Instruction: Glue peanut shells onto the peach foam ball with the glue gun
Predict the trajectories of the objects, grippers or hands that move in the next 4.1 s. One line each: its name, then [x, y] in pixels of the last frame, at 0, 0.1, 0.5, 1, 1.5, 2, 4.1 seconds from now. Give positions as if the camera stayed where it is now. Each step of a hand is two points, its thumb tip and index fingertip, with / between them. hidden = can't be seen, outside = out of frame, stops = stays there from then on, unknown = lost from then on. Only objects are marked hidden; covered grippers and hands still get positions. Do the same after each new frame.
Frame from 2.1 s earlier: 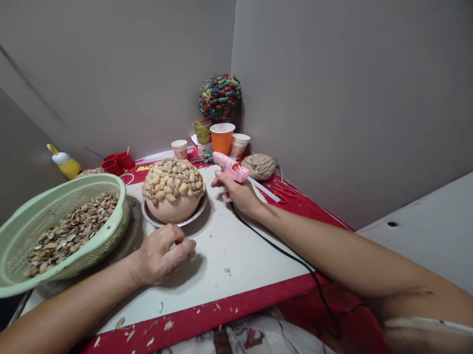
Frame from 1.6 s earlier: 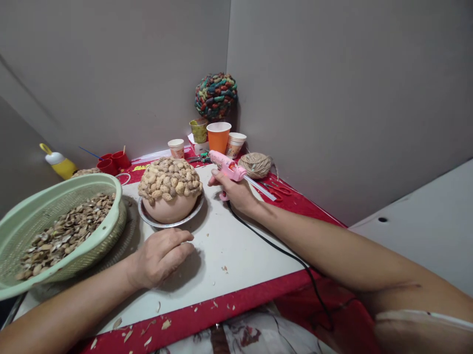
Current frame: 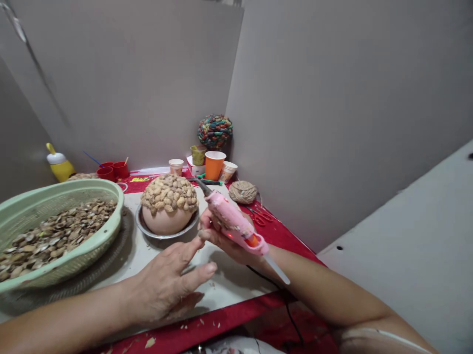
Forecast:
pink hot glue gun: [232, 219] [232, 216] [231, 205] [229, 203] [226, 207] [228, 202] [222, 166]
left hand: [193, 287]/[214, 266] [191, 288]/[215, 269] [189, 276]/[216, 265] [185, 261]/[212, 251] [185, 257]/[207, 244] [182, 269]/[201, 257] [63, 215]/[59, 225]
right hand: [196, 232]/[205, 229] [196, 234]/[205, 230] [200, 231]/[210, 230] [196, 225]/[203, 225] [201, 222]/[212, 226] [198, 222]/[210, 231] [199, 179]/[214, 182]

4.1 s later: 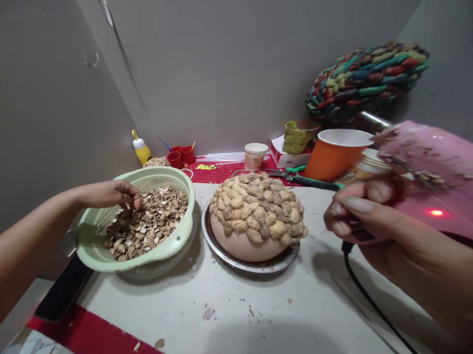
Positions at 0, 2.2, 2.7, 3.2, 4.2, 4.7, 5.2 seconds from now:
pink hot glue gun: [436, 177] [375, 185] [390, 189] hidden [472, 321] [381, 305] [415, 320]
peanut shell piece: hidden hidden [141, 187] [231, 253] [374, 346] [336, 348] [335, 342]
left hand: [137, 201]/[135, 210] [142, 218]/[136, 215] [150, 197]/[142, 190] [238, 269]/[229, 241] [341, 337]/[322, 323] outside/[316, 312] [348, 346]/[308, 301]
right hand: [332, 197]/[367, 202] [307, 202]/[331, 215] [311, 200]/[328, 214] [397, 255]/[364, 254] outside/[368, 320] [331, 344]/[328, 313] [350, 351]/[354, 334]

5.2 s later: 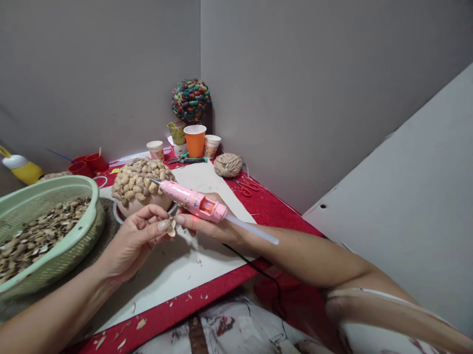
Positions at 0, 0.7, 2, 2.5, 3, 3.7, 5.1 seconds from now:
pink hot glue gun: [191, 200] [189, 201] [192, 210] [195, 207] [192, 210] [189, 215] [226, 189]
peanut shell piece: [171, 227] [174, 230] [172, 222] [177, 218] [173, 221] [173, 225] [142, 197]
left hand: [171, 223]/[166, 219] [174, 229]/[165, 219] [169, 223]/[163, 218] [158, 209]/[169, 219] [174, 224]/[166, 216] [173, 227]/[163, 214] [138, 198]/[124, 189]
right hand: [169, 224]/[182, 221] [174, 223]/[182, 229] [174, 229]/[185, 231] [178, 223]/[187, 226] [179, 226]/[187, 229] [176, 230]/[183, 230] [199, 217]/[198, 210]

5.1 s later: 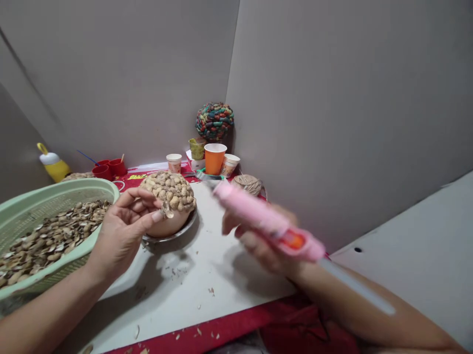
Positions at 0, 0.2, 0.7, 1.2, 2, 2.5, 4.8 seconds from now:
pink hot glue gun: [262, 218] [245, 242] [221, 243] [218, 241] [213, 239] [213, 237] hidden
right hand: [233, 245]/[225, 234] [222, 272]/[219, 249] [209, 268]/[211, 254] unknown

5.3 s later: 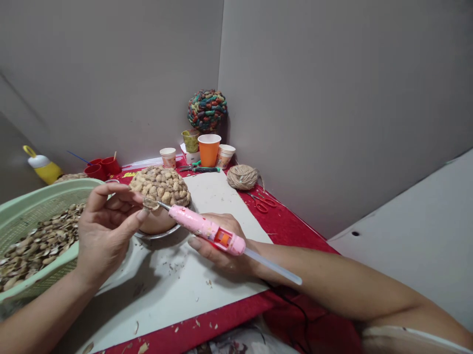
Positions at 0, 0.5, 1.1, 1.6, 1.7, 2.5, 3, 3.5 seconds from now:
left hand: [148, 211]/[126, 193] [146, 210]/[123, 192] [156, 213]/[138, 196] [156, 215]/[138, 196] [155, 215]/[137, 196] [151, 213]/[131, 194] [148, 209]/[126, 191] [150, 208]/[128, 188]
right hand: [188, 239]/[210, 249] [187, 243]/[208, 249] [186, 251]/[204, 253] [189, 248]/[207, 254] [189, 247]/[208, 253] [187, 246]/[205, 253] [187, 243]/[207, 252] [187, 241]/[209, 250]

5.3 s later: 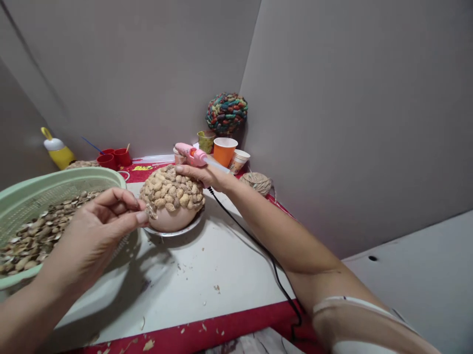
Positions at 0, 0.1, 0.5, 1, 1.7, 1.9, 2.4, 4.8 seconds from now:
peanut shell piece: [151, 212] [153, 218] [161, 217] [164, 212] [161, 210] [161, 209] [160, 210] [162, 215]
left hand: [151, 214]/[137, 207] [154, 219]/[140, 214] [166, 219]/[155, 218] [161, 217]/[159, 213] [162, 216]/[158, 212] [163, 214]/[158, 211] [161, 216]/[159, 209] [159, 219]/[160, 219]

